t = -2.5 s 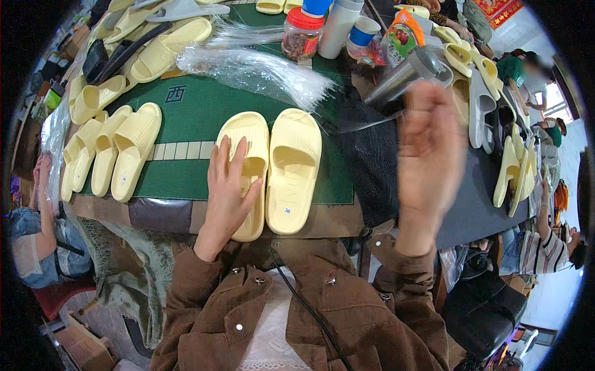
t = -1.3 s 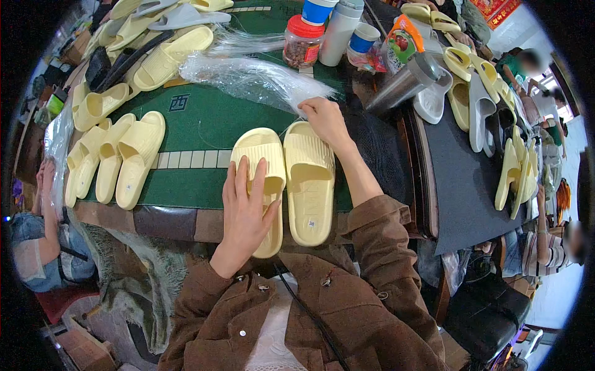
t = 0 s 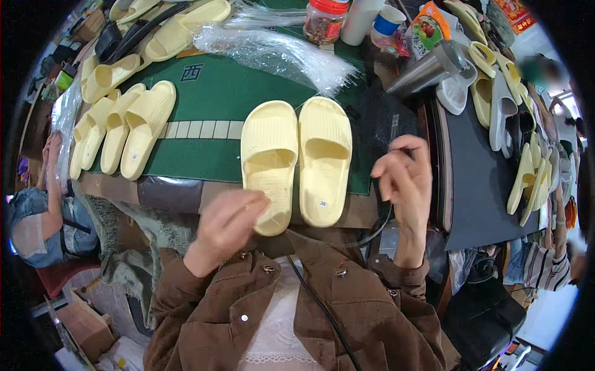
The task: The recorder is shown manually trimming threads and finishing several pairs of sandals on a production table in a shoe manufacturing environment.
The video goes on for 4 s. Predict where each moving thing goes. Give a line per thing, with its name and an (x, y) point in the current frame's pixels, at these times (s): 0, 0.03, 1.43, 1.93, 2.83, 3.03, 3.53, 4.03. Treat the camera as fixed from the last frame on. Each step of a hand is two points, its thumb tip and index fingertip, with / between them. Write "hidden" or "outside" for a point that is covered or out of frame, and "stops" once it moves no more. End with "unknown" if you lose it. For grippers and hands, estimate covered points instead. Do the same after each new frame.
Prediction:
thin clear plastic tie: (358, 243) (329, 253) (299, 157) (299, 157) (300, 157) (300, 156) (303, 103) (301, 99)
left hand: (244, 203)/(252, 191) (250, 210)/(259, 199) (310, 169)/(286, 162) (312, 159)/(287, 160) (314, 158)/(289, 154) (310, 154)/(288, 146) (309, 157)/(290, 163) (310, 154)/(290, 157)
right hand: (391, 156)/(393, 140) (381, 160)/(380, 148) (308, 158)/(311, 151) (309, 152)/(309, 151) (312, 152)/(306, 146) (314, 168)/(311, 150) (339, 114)/(337, 112) (317, 109)/(318, 110)

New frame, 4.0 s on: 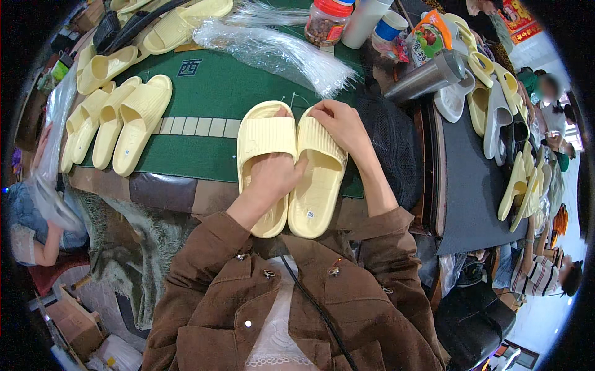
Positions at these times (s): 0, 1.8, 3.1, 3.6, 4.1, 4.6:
left hand: (306, 155)/(285, 158) (294, 94)/(295, 97) (299, 100)/(298, 98) (302, 102)/(300, 99) (297, 98)/(297, 93) (302, 98)/(302, 92)
right hand: (315, 110)/(316, 112) (308, 102)/(307, 96) (312, 103)/(311, 97) (312, 102)/(311, 95) (314, 103)/(312, 94) (309, 97)/(304, 87)

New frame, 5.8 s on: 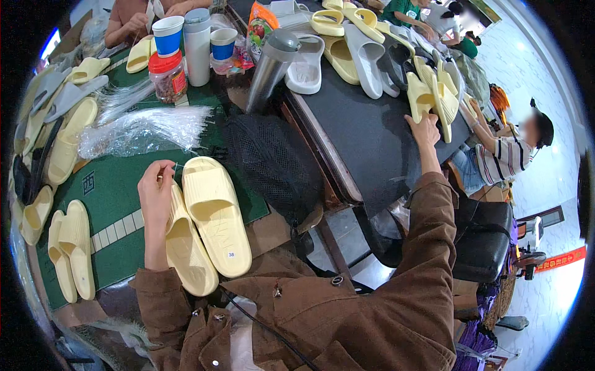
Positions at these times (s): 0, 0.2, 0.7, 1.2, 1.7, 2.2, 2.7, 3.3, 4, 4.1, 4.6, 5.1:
pale yellow slide sandal: (187, 239) (188, 239) (187, 239) (187, 238) (181, 244) (175, 231) (96, 248) (63, 265) stops
pale yellow slide sandal: (215, 214) (215, 214) (215, 214) (215, 214) (215, 214) (217, 210) (127, 221) (80, 242) (77, 247) stops
pale yellow slide sandal: (419, 96) (420, 96) (387, 98) (372, 135) stops
pale yellow slide sandal: (444, 109) (444, 109) (444, 109) (421, 132) (419, 132) (429, 126) (431, 126) (469, 155) (160, 247) (164, 245) (145, 236) (176, 236)
pale yellow slide sandal: hidden hidden (426, 102) (426, 102) (424, 99) (423, 100) (428, 94) (483, 109) (183, 197) (185, 203) (203, 203) (204, 212)
left hand: (167, 169)/(170, 165) (167, 169)/(171, 165) (168, 171)/(170, 165) (168, 169)/(171, 165) (175, 196)/(175, 188) (228, 237)/(210, 213) (118, 236)/(111, 222) (78, 261)/(68, 248) (133, 243)/(117, 224) (142, 241)/(121, 225) (129, 243)/(111, 218) (164, 245)/(143, 217)
right hand: (407, 115)/(424, 112) (412, 112)/(421, 104) (398, 136)/(405, 121) (437, 126)/(447, 126) (425, 111)/(433, 107) (432, 109)/(429, 104) (450, 112)/(446, 109) (494, 144)/(486, 130) (185, 237)/(176, 204) (198, 238)/(184, 208) (231, 182)/(214, 152) (234, 196)/(219, 166)

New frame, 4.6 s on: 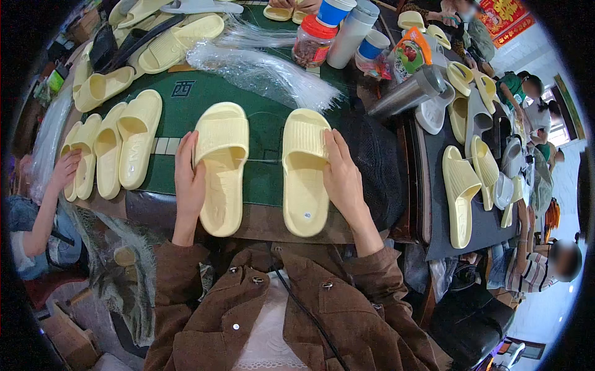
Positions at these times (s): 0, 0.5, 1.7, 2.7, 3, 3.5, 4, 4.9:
pale yellow slide sandal: (221, 168) (255, 185) (258, 183) stops
pale yellow slide sandal: (306, 172) (305, 180) (314, 184) stops
thin clear plastic tie: hidden hidden hidden hidden (315, 98) (302, 189) (344, 187) (290, 196)
left hand: (200, 165)/(197, 132) (237, 186)/(234, 150) (270, 166)/(268, 138) unknown
right hand: (331, 166)/(332, 133) (330, 180)/(332, 148) (317, 103)/(310, 102) (300, 109)/(298, 109) (318, 98)/(320, 93) (348, 179)/(312, 187) (404, 182)/(402, 165) (319, 194)/(306, 186)

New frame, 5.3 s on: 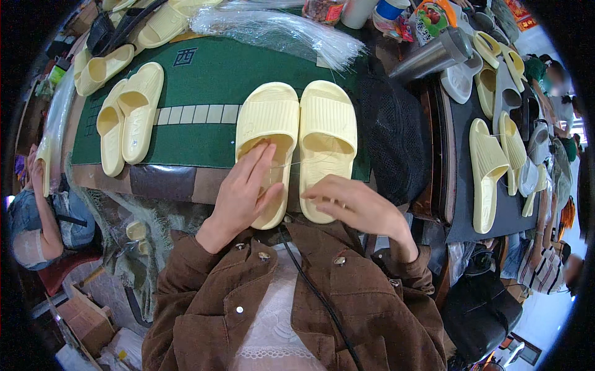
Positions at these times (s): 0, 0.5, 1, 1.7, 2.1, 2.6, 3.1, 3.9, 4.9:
thin clear plastic tie: (297, 164) (292, 165) (292, 165) (296, 166) (296, 168) (295, 186) (299, 169) (302, 151) (297, 99)
left hand: (280, 187)/(273, 147) (272, 170)/(267, 136) (272, 172)/(268, 142) (270, 179)/(277, 145) (268, 192)/(281, 146) (277, 204)/(283, 148) (305, 169)/(288, 136) (306, 155)/(288, 144) (307, 154)/(289, 153)
right hand: (321, 202)/(307, 189) (285, 226)/(275, 217) (338, 201)/(322, 179) (314, 229)/(304, 218) (328, 202)/(319, 189) (328, 200)/(318, 188) (318, 165)/(312, 150) (325, 164)/(314, 142) (298, 79)/(295, 73)

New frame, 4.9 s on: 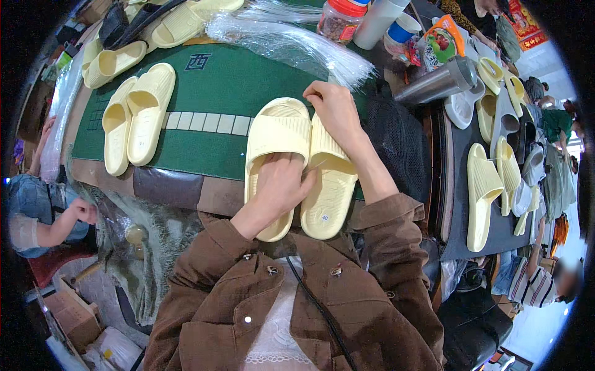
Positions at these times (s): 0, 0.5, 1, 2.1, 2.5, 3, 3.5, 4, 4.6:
thin clear plastic tie: (308, 116) (303, 113) (314, 104) (311, 99) (312, 101) (311, 103) (320, 98) (290, 172) (294, 172)
left hand: (314, 170)/(295, 168) (313, 171)/(296, 167) (307, 180)/(300, 160) (303, 102)/(304, 99) (305, 104)/(305, 102) (306, 108)/(308, 102) (303, 107)/(307, 101) (298, 107)/(301, 103) (299, 105)/(302, 103)
right hand: (309, 96)/(307, 90) (294, 104)/(297, 99) (320, 86)/(317, 82) (322, 98)/(318, 90) (320, 100)/(318, 91) (317, 101)/(311, 89) (337, 91)/(330, 82) (522, 217)/(520, 197) (510, 183)/(513, 176)

